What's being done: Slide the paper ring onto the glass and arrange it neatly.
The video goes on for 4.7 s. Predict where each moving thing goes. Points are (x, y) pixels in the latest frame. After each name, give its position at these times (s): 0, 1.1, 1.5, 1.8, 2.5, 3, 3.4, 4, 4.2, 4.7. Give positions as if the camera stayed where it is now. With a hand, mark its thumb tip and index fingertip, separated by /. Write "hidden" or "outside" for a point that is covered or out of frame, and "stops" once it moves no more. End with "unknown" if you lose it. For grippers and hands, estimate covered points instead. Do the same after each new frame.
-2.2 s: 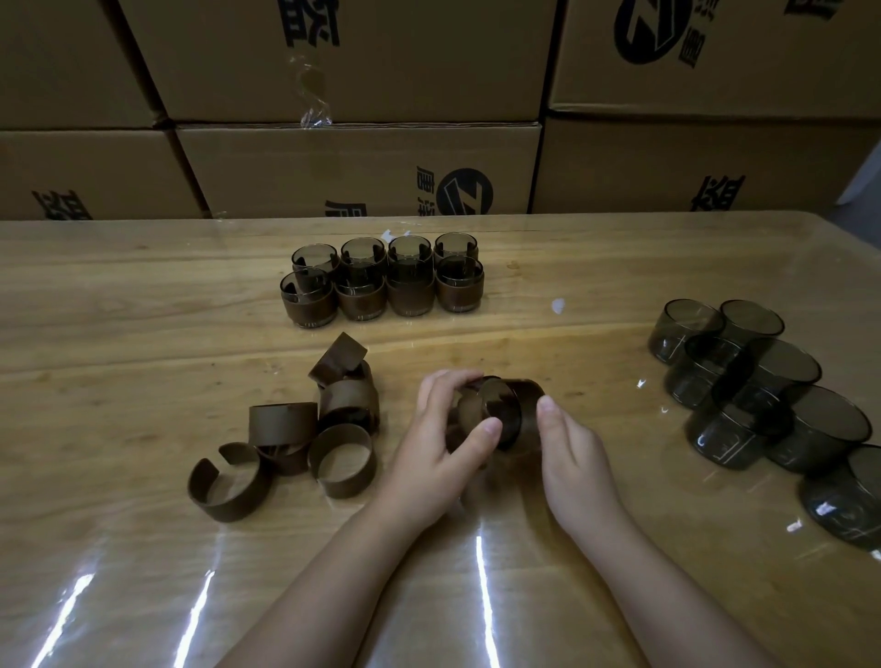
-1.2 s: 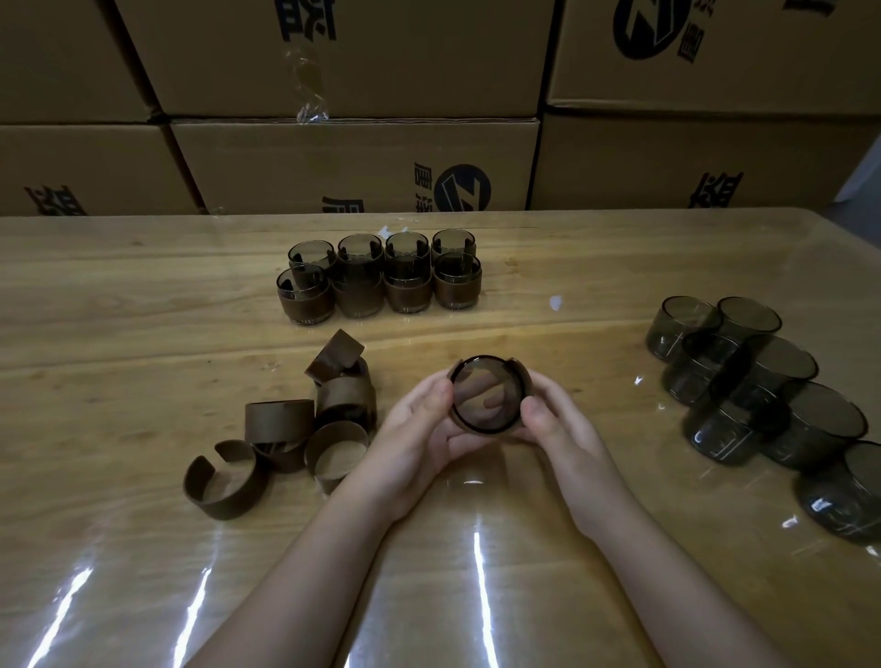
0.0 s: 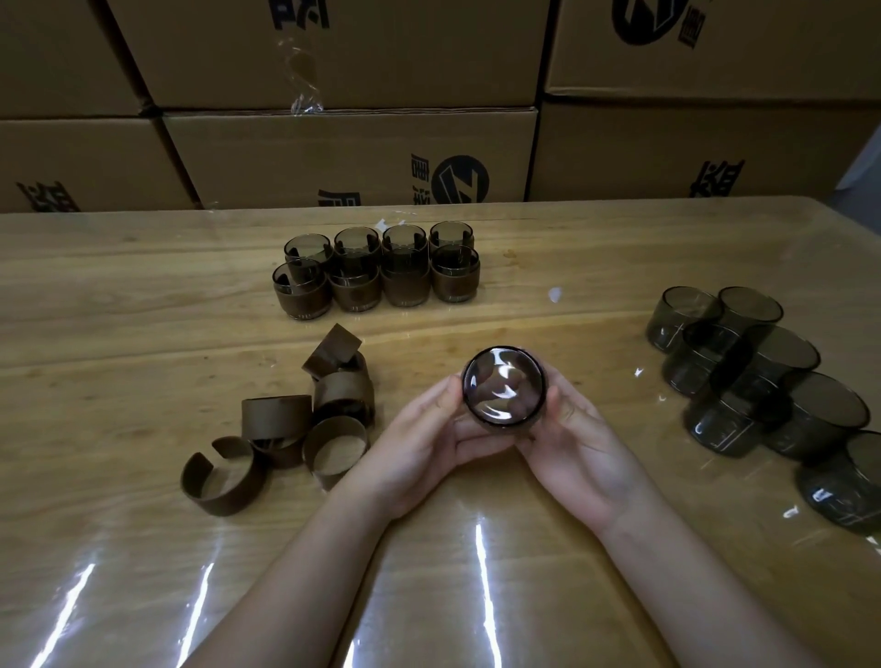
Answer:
smoky glass cup: (504, 387) (479, 388) (483, 393) (482, 393) (483, 401) (478, 393) (488, 389) stops
brown paper ring: (504, 393) (481, 392) (484, 399) (482, 400) (483, 400) (480, 380) (488, 387) stops
left hand: (468, 376)/(502, 373) (472, 407)/(468, 350) (479, 395)/(479, 346) (479, 396)/(480, 356) (480, 398)/(483, 364) (465, 372)/(473, 356) (471, 401)/(471, 340) (483, 408)/(477, 356) (481, 410)/(477, 357) (487, 406)/(478, 350)
right hand: (542, 386)/(501, 350) (502, 405)/(498, 353) (497, 405)/(497, 357) (502, 414)/(497, 363) (506, 398)/(501, 369) (497, 411)/(501, 357) (508, 406)/(510, 351) (509, 403)/(508, 357) (511, 404)/(508, 361) (513, 398)/(511, 354)

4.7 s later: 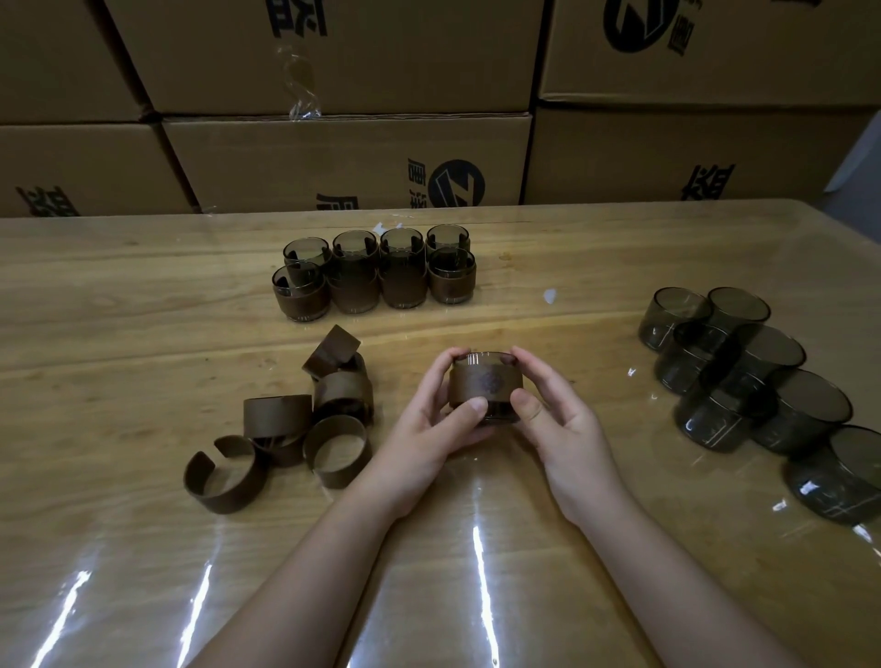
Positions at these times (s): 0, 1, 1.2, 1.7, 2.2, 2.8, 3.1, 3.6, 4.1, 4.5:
smoky glass cup: (486, 386) (434, 321) (294, 255) (298, 319) (295, 324) stops
brown paper ring: (486, 384) (434, 336) (296, 261) (299, 330) (296, 333) stops
smoky glass cup: (720, 410) (720, 410) (720, 410) (720, 410) (720, 410) (720, 410) (720, 410) (635, 396) (541, 379) (468, 372)
left hand: (484, 404)/(474, 350) (475, 352)/(428, 282) (326, 249)/(283, 234) (315, 333)/(285, 301) (312, 334)/(277, 312) (515, 412)/(522, 405) (488, 419)/(499, 426) (485, 415)/(496, 423) (473, 394)/(472, 370) (460, 373)/(452, 358)
right hand: (509, 395)/(507, 353) (504, 399)/(502, 355) (508, 391)/(501, 360) (504, 399)/(491, 374) (503, 399)/(491, 373) (498, 406)/(484, 386) (530, 406)/(511, 394) (657, 397)/(684, 379) (529, 412)/(516, 400) (505, 419)/(510, 364)

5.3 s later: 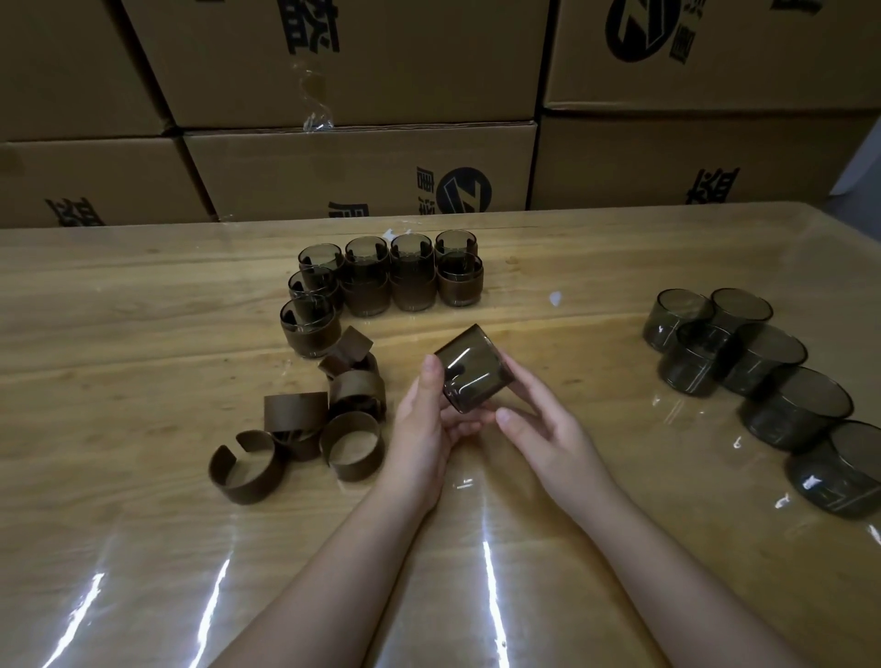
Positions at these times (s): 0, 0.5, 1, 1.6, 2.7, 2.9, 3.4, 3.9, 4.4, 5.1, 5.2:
smoky glass cup: (472, 368) (475, 367) (491, 378) (461, 360) (492, 364) (499, 373) (500, 377) (490, 380) (504, 377) (473, 400) (481, 408)
left hand: (436, 360)/(479, 367) (492, 392)/(453, 337) (479, 380)/(478, 349) (468, 368)/(441, 346) (485, 388)/(459, 346) (494, 395)/(470, 348) (479, 392)/(470, 349) (491, 387)/(493, 368) (498, 400)/(477, 349) (483, 387)/(479, 351) (497, 392)/(490, 362)
right hand: (497, 412)/(498, 355) (517, 399)/(507, 350) (525, 385)/(506, 348) (504, 403)/(501, 353) (514, 398)/(504, 383) (514, 398)/(510, 408) (498, 407)/(525, 358) (491, 418)/(516, 364) (497, 404)/(532, 354) (471, 430)/(494, 388) (486, 416)/(494, 403)

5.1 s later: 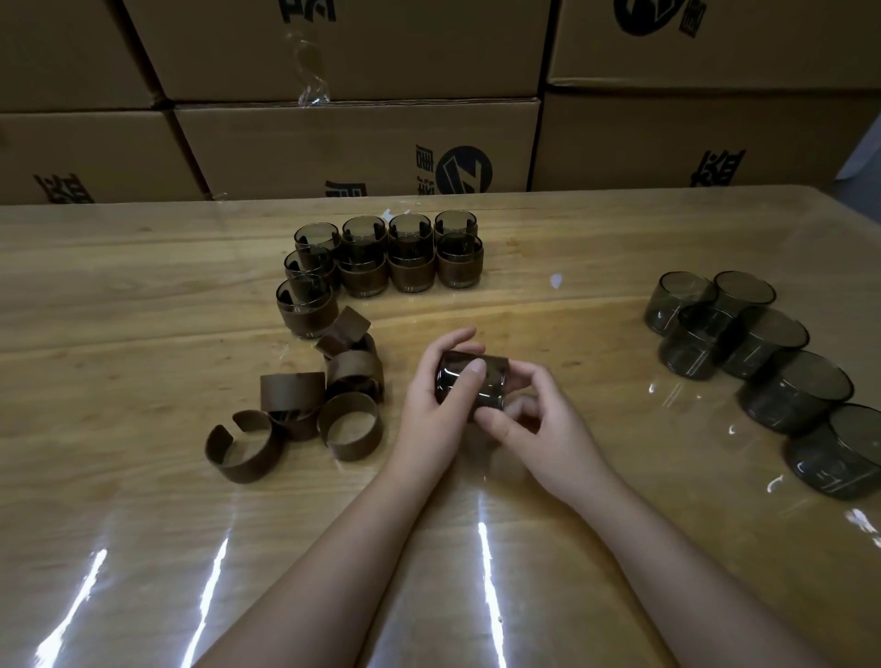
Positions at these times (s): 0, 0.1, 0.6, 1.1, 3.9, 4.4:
smoky glass cup: (472, 380) (481, 388) (477, 385) (493, 392) (477, 361) (470, 346)
brown paper ring: (351, 426) (351, 426) (351, 426) (351, 426) (513, 303) (547, 354)
left hand: (483, 367)/(479, 331) (497, 372)/(490, 342) (450, 348)/(471, 344) (477, 361)/(487, 350) (479, 364)/(442, 319) (472, 356)/(457, 325)
right hand: (470, 411)/(493, 369) (485, 396)/(494, 384) (469, 425)/(483, 342) (483, 409)/(508, 357) (519, 334)/(512, 317) (570, 337)/(546, 339)

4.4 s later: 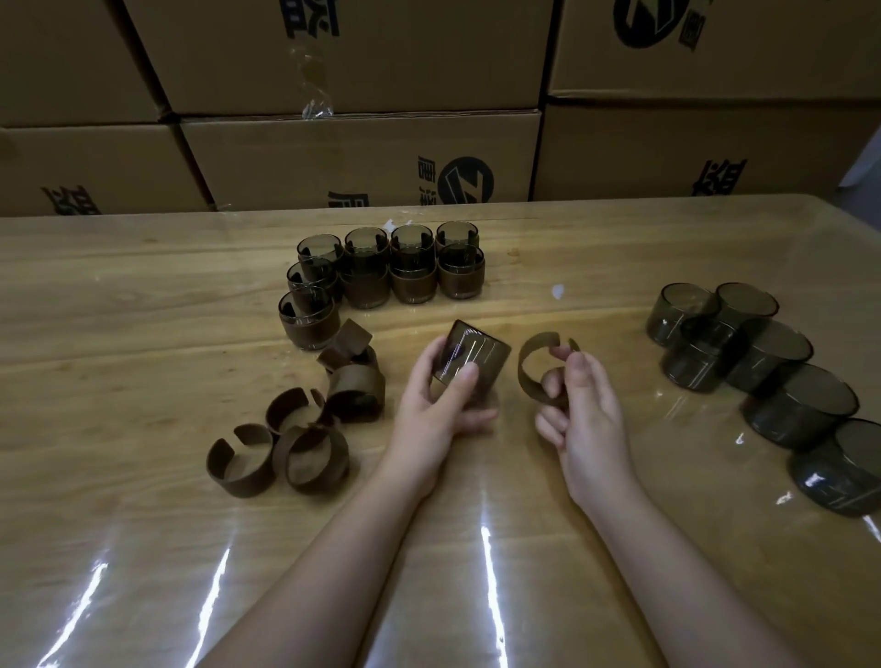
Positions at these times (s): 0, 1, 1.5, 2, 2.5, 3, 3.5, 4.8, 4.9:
smoky glass cup: (471, 359) (493, 396) (489, 396) (493, 397) (467, 380) (484, 390) (494, 389) (479, 365) (469, 360)
brown paper ring: (548, 368) (512, 397) (506, 395) (510, 396) (467, 386) (484, 395) (494, 397) (471, 365) (462, 361)
left hand: (473, 369)/(457, 338) (518, 405)/(500, 348) (504, 389)/(496, 354) (506, 389)/(508, 360) (432, 340)/(471, 350) (461, 358)/(481, 340) (469, 368)/(490, 346) (466, 364)/(478, 359) (461, 363)/(466, 350)
right hand: (570, 352)/(546, 353) (519, 378)/(498, 357) (527, 370)/(488, 355) (537, 365)/(494, 361) (516, 371)/(490, 364) (521, 369)/(491, 365) (525, 368)/(517, 340) (519, 370)/(522, 346) (488, 393)/(499, 351)

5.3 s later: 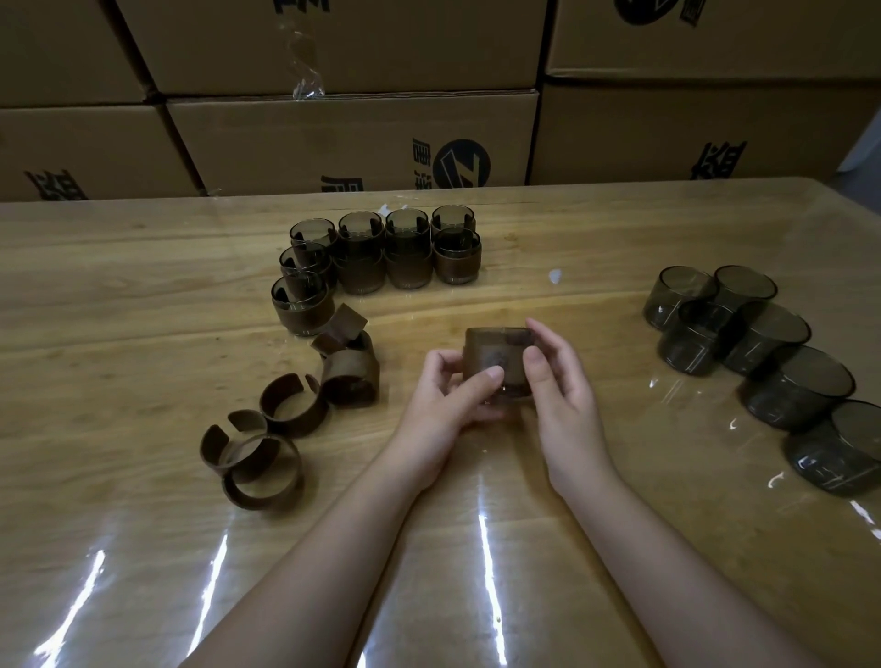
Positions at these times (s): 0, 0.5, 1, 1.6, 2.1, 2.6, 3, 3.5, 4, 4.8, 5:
smoky glass cup: (500, 364) (497, 361) (497, 363) (489, 354) (494, 350) (490, 342) (477, 343) (482, 352) (498, 343) (369, 287) (358, 287)
brown paper ring: (500, 362) (497, 366) (497, 363) (489, 350) (494, 349) (489, 340) (477, 355) (482, 365) (497, 350) (370, 296) (359, 297)
left hand: (501, 374)/(479, 356) (500, 376)/(480, 322) (503, 376)/(486, 329) (482, 363)/(459, 330) (490, 378)/(468, 333) (491, 368)/(462, 317) (490, 365)/(451, 318) (490, 369)/(461, 321) (462, 351)/(460, 340) (463, 347)/(475, 374) (458, 350)/(473, 373)
right hand: (524, 349)/(521, 322) (511, 359)/(514, 320) (520, 358)/(515, 320) (494, 368)/(512, 322) (505, 366)/(514, 328) (507, 357)/(520, 317) (492, 377)/(509, 329) (478, 381)/(500, 333) (498, 366)/(508, 338) (364, 305)/(380, 253) (360, 311)/(368, 257)

